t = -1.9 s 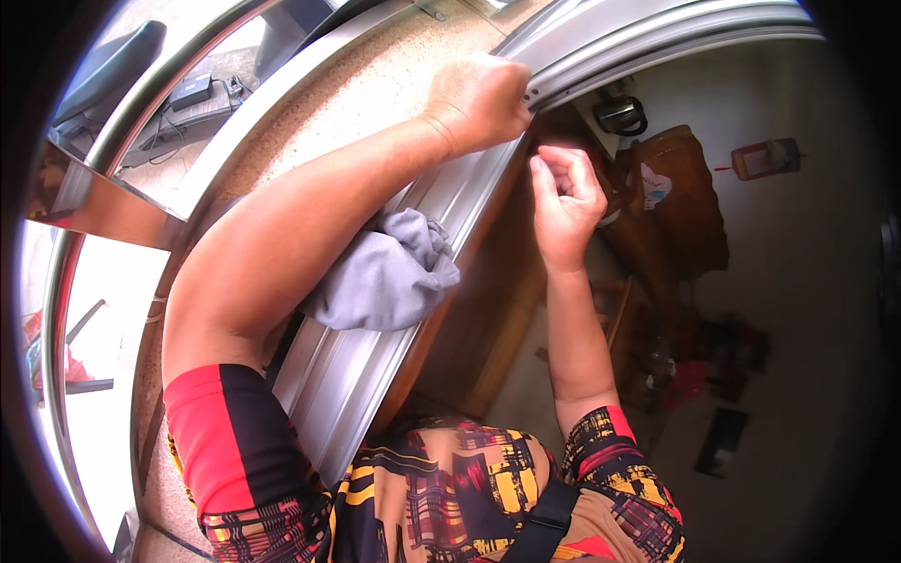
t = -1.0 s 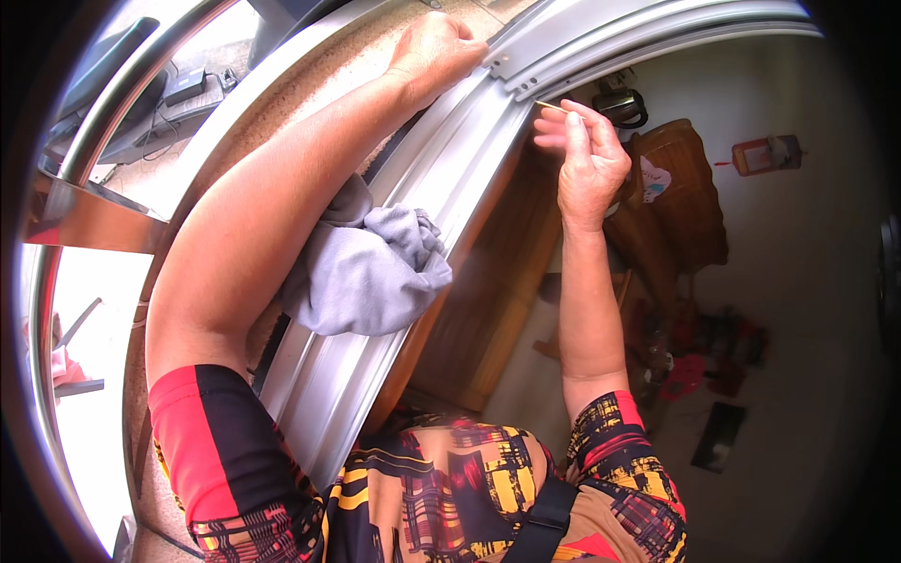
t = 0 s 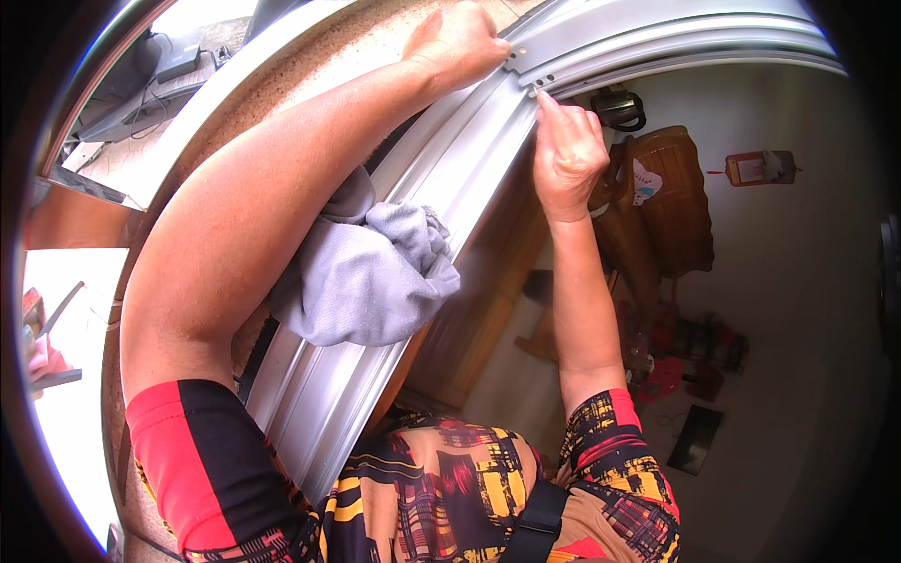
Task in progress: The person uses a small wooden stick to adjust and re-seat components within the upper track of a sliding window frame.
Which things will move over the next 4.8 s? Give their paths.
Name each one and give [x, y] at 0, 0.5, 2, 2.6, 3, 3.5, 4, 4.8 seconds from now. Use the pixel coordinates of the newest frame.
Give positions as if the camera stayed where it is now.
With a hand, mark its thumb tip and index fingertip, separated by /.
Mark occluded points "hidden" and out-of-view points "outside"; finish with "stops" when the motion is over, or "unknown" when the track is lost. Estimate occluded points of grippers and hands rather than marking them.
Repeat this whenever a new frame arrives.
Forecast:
small thin wooden stick: [536, 89] [539, 97] [535, 96] [552, 100] [542, 101] [554, 87] [545, 83] [525, 89]
left hand: [491, 48]/[474, 56] [494, 49]/[475, 57] [512, 105]/[495, 82] [516, 105]/[506, 83] [517, 101]/[508, 80] [511, 87]/[506, 82] stops
right hand: [546, 114]/[542, 94] [556, 109]/[551, 97] [543, 113]/[544, 97] [568, 115]/[565, 101] [561, 111]/[557, 97] [570, 101]/[568, 89] [558, 85]/[556, 80] [535, 113]/[534, 97]

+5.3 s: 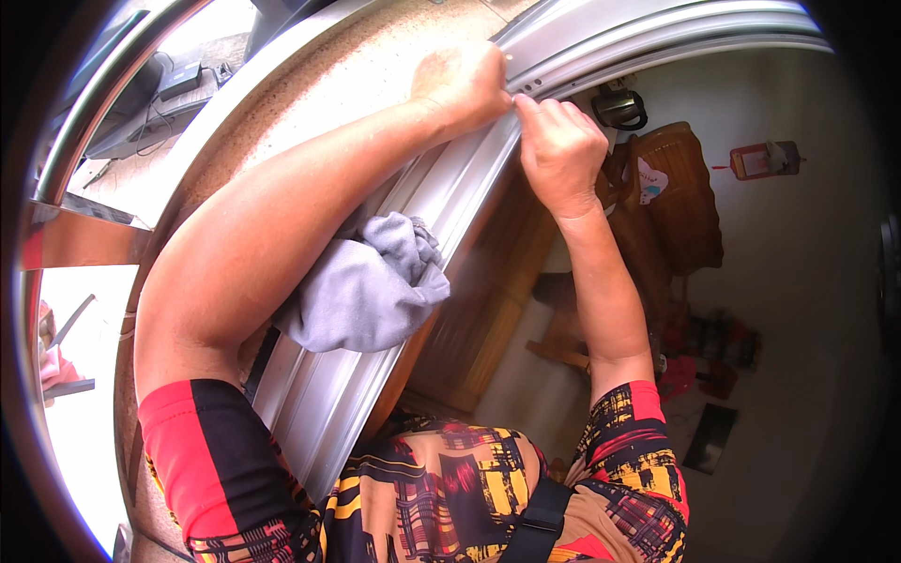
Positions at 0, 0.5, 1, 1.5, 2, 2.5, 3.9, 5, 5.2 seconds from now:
small thin wooden stick: [510, 96] [528, 96] [540, 97] [532, 94] [544, 102] [531, 95] [524, 95] [527, 93] [520, 98]
right hand: [528, 112]/[523, 99] [539, 93]/[539, 88] [553, 101]/[553, 93] [546, 98]/[547, 89] [561, 107]/[560, 100] [544, 105]/[543, 94] [531, 110]/[532, 96] [535, 103]/[536, 92] [537, 101]/[536, 94]

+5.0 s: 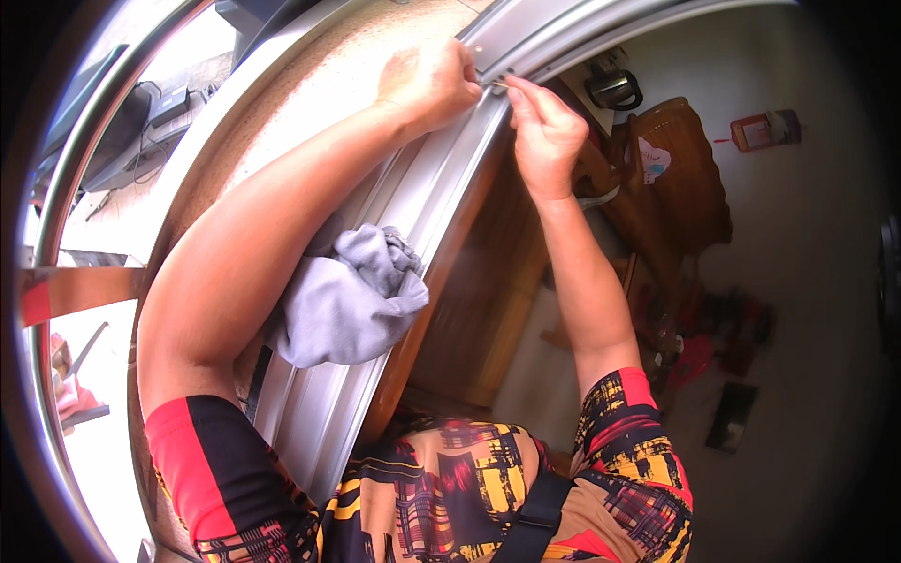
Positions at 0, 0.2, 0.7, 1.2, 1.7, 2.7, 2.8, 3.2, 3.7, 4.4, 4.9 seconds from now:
small thin wooden stick: [500, 83] [493, 89] [502, 84] [503, 88] [505, 83] [504, 93] [503, 92] [504, 85] [528, 75] [507, 74] [519, 84]
left hand: [464, 90]/[461, 85] [456, 91]/[455, 85] [457, 90]/[458, 84] [458, 92]/[462, 88] [462, 96]/[467, 91] [466, 90]/[467, 85] [467, 89]/[467, 83] [466, 91]/[466, 86] [478, 80]/[471, 73] stops
right hand: [509, 92]/[509, 80] [511, 90]/[509, 83] [503, 98]/[510, 86] [511, 98]/[516, 94] [515, 92]/[518, 88] [520, 93]/[520, 92] [519, 91]/[518, 91] [528, 86]/[523, 84] [538, 86]/[541, 78] [521, 69]/[525, 68] [532, 89]/[534, 80]

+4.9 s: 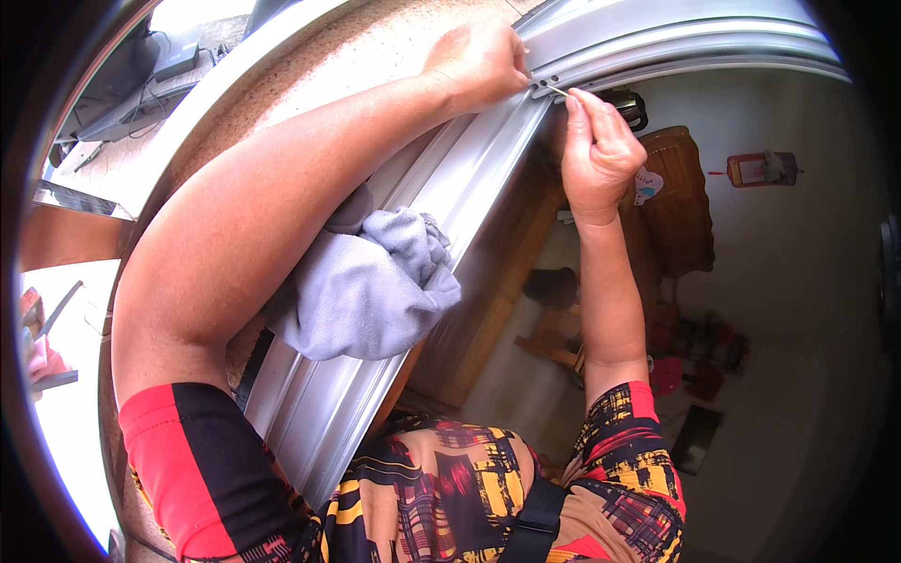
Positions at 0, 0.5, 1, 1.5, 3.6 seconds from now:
small thin wooden stick: [558, 90] [553, 86] [560, 78] [542, 80] [566, 102]
left hand: [515, 79]/[509, 72] [512, 76]/[508, 69] [509, 75]/[507, 70] [512, 78]/[510, 72] [531, 96]/[529, 93]
right hand: [569, 98]/[573, 89] [553, 102]/[557, 92] [573, 79]/[572, 77] [552, 85]/[557, 91] [587, 99]/[587, 93]

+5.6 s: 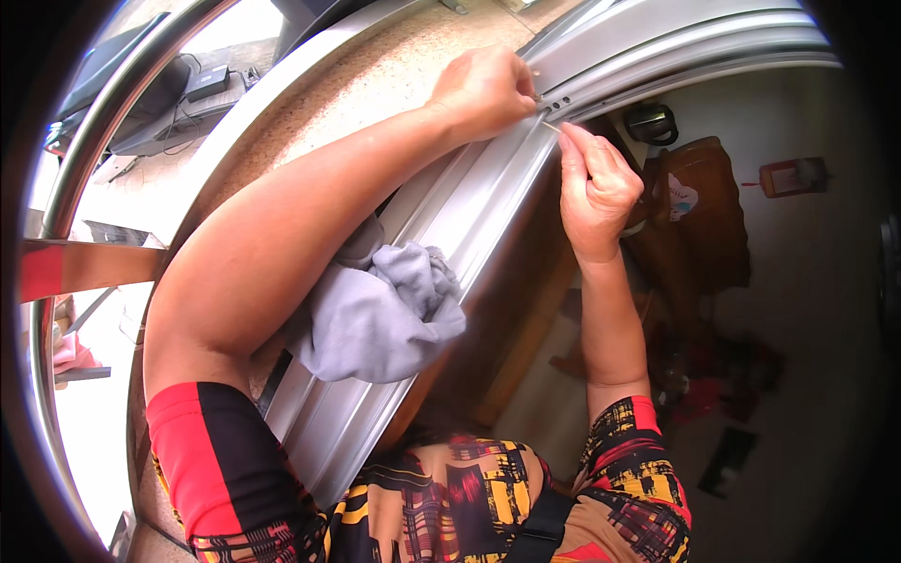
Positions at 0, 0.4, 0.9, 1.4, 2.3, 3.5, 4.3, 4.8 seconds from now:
small thin wooden stick: [550, 125] [549, 116] [548, 126] [548, 114] [585, 138] [577, 136] [548, 127] [546, 109]
left hand: [523, 105]/[515, 98] [519, 107]/[512, 101] [519, 107]/[516, 100] [520, 108]/[514, 100] [551, 115]/[551, 114] [527, 105]/[520, 99] stops
right hand: [562, 140]/[565, 129] [555, 125]/[559, 117] [564, 136]/[569, 129] [560, 124]/[564, 116] [604, 138]/[601, 132] [590, 147]/[586, 134] [562, 132]/[561, 125] [553, 107]/[562, 109]

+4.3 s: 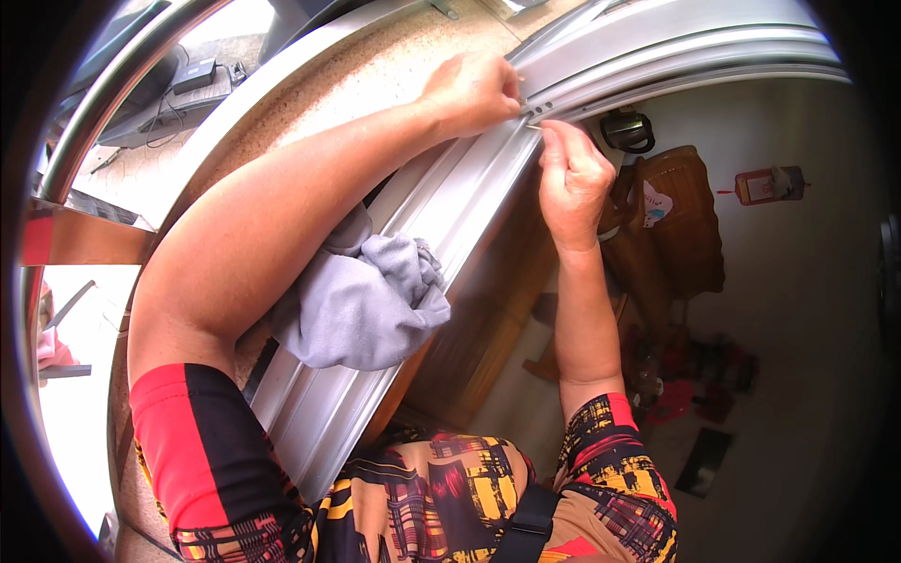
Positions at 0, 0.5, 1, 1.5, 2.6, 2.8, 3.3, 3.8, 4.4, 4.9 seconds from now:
right hand: [546, 133]/[546, 126] [539, 108]/[548, 111] [535, 109]/[542, 110] [551, 115]/[550, 111] [551, 122]/[552, 116] [543, 116]/[543, 108] [542, 113]/[541, 106] [544, 120]/[541, 116] stops

